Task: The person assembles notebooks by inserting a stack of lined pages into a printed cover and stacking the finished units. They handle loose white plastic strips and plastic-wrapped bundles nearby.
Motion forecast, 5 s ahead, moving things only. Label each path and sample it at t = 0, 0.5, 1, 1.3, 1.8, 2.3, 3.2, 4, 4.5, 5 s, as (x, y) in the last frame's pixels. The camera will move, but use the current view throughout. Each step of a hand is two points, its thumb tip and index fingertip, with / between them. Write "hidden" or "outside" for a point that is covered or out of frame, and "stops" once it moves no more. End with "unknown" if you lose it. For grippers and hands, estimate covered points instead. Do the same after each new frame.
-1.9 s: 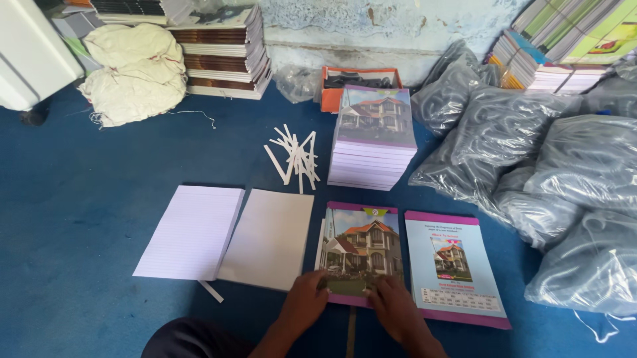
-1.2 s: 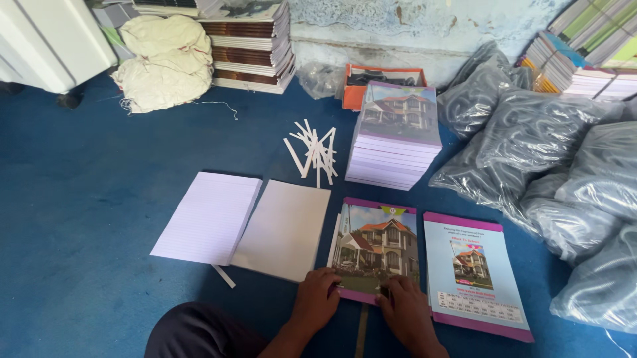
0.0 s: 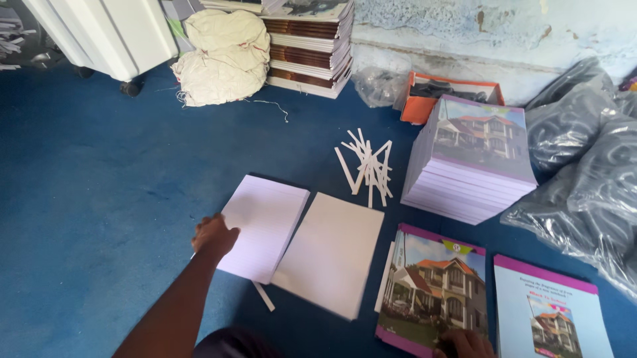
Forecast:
stack of lined pages: (257, 228) (254, 227) (253, 227) (254, 228) (252, 224) (248, 210) (387, 271) (397, 295) (380, 280) (351, 275)
left hand: (238, 231)/(221, 218) (236, 219)/(216, 219) (233, 231)/(220, 224) (234, 230)/(220, 220) (238, 225)/(230, 213) (238, 214)/(236, 195) (360, 285)/(362, 261) (376, 302)/(365, 277) (357, 289)/(353, 265) (331, 286)/(322, 265)
right hand: (437, 350)/(446, 334) (378, 286)/(382, 270) (343, 273)/(345, 256) (344, 276)/(347, 259) (344, 278)/(348, 258) (344, 280)/(348, 261) (422, 310)/(417, 298) (428, 331)/(426, 323) (444, 329)/(438, 327) outside/(430, 335)

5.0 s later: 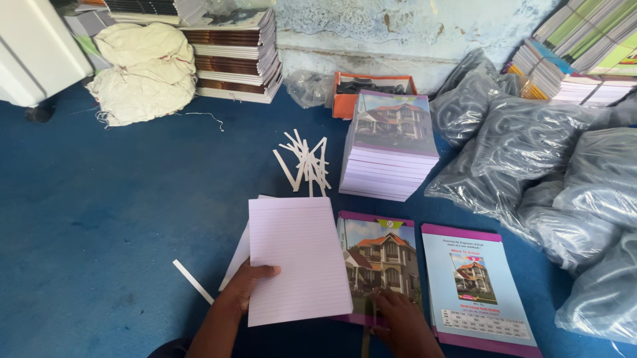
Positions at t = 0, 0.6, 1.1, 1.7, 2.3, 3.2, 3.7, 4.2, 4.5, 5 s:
stack of lined pages: (297, 260) (287, 264) (285, 263) (312, 262) (323, 290) (310, 321) (302, 334) (302, 337) hidden hidden
front cover with house picture: (378, 266) (376, 266) (377, 263) (395, 238) (365, 244) (336, 261) (327, 272) (328, 273) (326, 278) (326, 278)
left hand: (278, 272)/(271, 256) (270, 274)/(259, 259) (264, 264)/(257, 253) (289, 262)/(291, 249) (304, 286)/(303, 269) (286, 255)/(298, 263) (285, 255)/(300, 264) (279, 255)/(303, 265) stops
right hand: (373, 335)/(372, 299) (379, 332)/(375, 311) (384, 312)/(385, 312) (431, 268)/(430, 260) (379, 301)/(371, 291) (341, 325)/(334, 307) (328, 338)/(324, 319) (320, 313)/(324, 280) (315, 319)/(320, 286) (314, 320)/(320, 287)

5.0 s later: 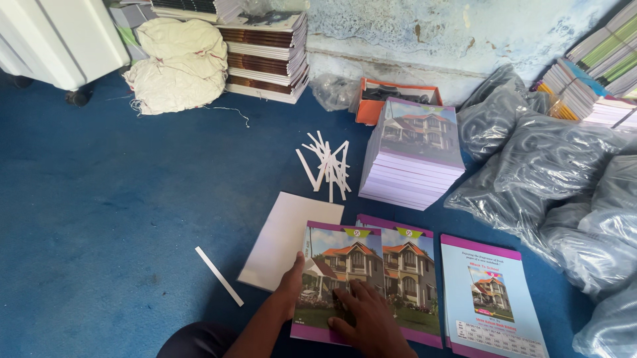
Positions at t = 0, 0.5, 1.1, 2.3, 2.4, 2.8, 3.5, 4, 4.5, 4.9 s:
stack of lined pages: hidden hidden hidden hidden hidden hidden (343, 342) (345, 324) (397, 337) (393, 335)
front cover with house picture: (339, 282) (340, 283) (344, 284) (346, 284) (346, 283) (347, 284) (348, 279) (344, 262) (397, 271) (400, 271)
light blue back cover: (489, 296) (489, 296) (489, 296) (489, 276) (489, 263) (468, 250) (448, 287) (432, 286) (444, 287) (445, 276)
left hand: (299, 254)/(319, 268) (315, 263)/(320, 266) (325, 280)/(323, 270) (327, 281)/(326, 273) (327, 281)/(326, 274) (329, 281)/(330, 276) (328, 279)/(324, 268) (322, 266)/(320, 256) (374, 275)/(370, 265) (380, 275)/(378, 266)
right hand: (331, 321)/(338, 290) (331, 323)/(337, 290) (406, 283)/(418, 264) (473, 283)/(474, 285) (476, 270)/(476, 270) (512, 249)/(515, 237) (487, 302)/(486, 293) (468, 303)/(468, 293) (448, 305)/(439, 291) (449, 304)/(432, 293)

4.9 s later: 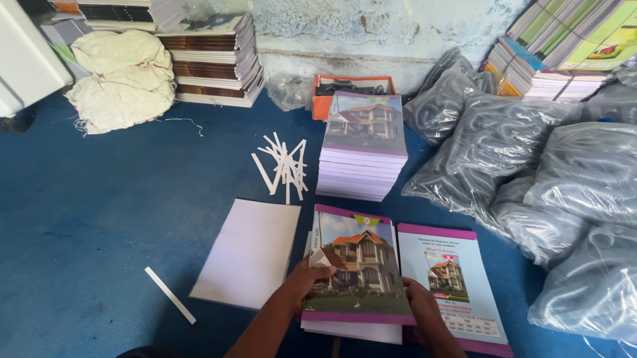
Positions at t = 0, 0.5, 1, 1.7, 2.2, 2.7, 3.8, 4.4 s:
front cover with house picture: (356, 264) (354, 266) (354, 273) stops
clear plastic sheet: (248, 254) (248, 254) (248, 254) (248, 254) (248, 254) (249, 252) (313, 247) (336, 272)
left hand: (334, 270)/(333, 261) (333, 272)/(330, 258) (335, 273)/(331, 260) (326, 268)/(321, 267) (290, 285)/(267, 266) (279, 285)/(262, 269) (322, 272)/(306, 274) (373, 303)/(374, 284)
right hand: (407, 291)/(392, 281) (407, 281)/(391, 282) (395, 280)/(390, 283) (386, 292)/(389, 281) stops

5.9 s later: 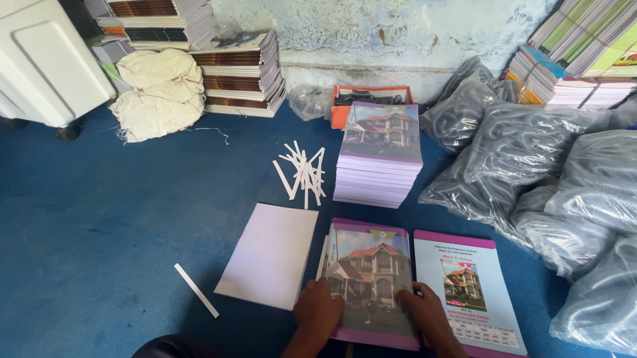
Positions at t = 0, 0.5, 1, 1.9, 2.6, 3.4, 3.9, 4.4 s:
stack of lined pages: hidden hidden (369, 245) (366, 256) stops
front cover with house picture: (371, 282) (371, 280) (369, 255) (367, 264) stops
clear plastic sheet: (371, 282) (371, 280) (368, 255) (365, 263) stops
left hand: (339, 299)/(325, 289) (340, 301)/(326, 288) (326, 243)/(297, 216) (319, 251)/(317, 234) (315, 250)/(313, 236) stops
right hand: (398, 291)/(402, 288) (395, 287)/(403, 280) (386, 250)/(378, 226) (411, 258)/(418, 232) (428, 267)/(427, 257) (414, 265)/(419, 255) (429, 273)/(428, 254) (431, 262)/(436, 236)

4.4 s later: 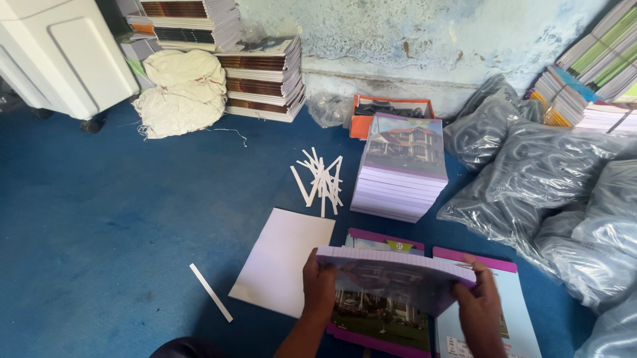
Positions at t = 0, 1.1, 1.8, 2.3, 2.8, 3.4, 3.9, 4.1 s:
stack of lined pages: (390, 276) (378, 276) (406, 258) (415, 257) (401, 262) stops
front cover with house picture: (390, 283) (378, 283) (406, 261) (415, 264) (401, 270) stops
clear plastic sheet: (390, 283) (378, 283) (406, 261) (415, 264) (401, 270) stops
left hand: (334, 266)/(337, 249) (333, 266)/(339, 253) (375, 258)/(371, 241) (379, 254)/(370, 241) (371, 259)/(348, 241) (366, 263)/(346, 246) (365, 262)/(346, 238) (364, 264)/(344, 240)
right hand: (455, 285)/(461, 259) (378, 276)/(378, 265) (435, 256)/(429, 245) (432, 272)/(434, 263) (421, 271)/(426, 264) (421, 273)/(429, 262) stops

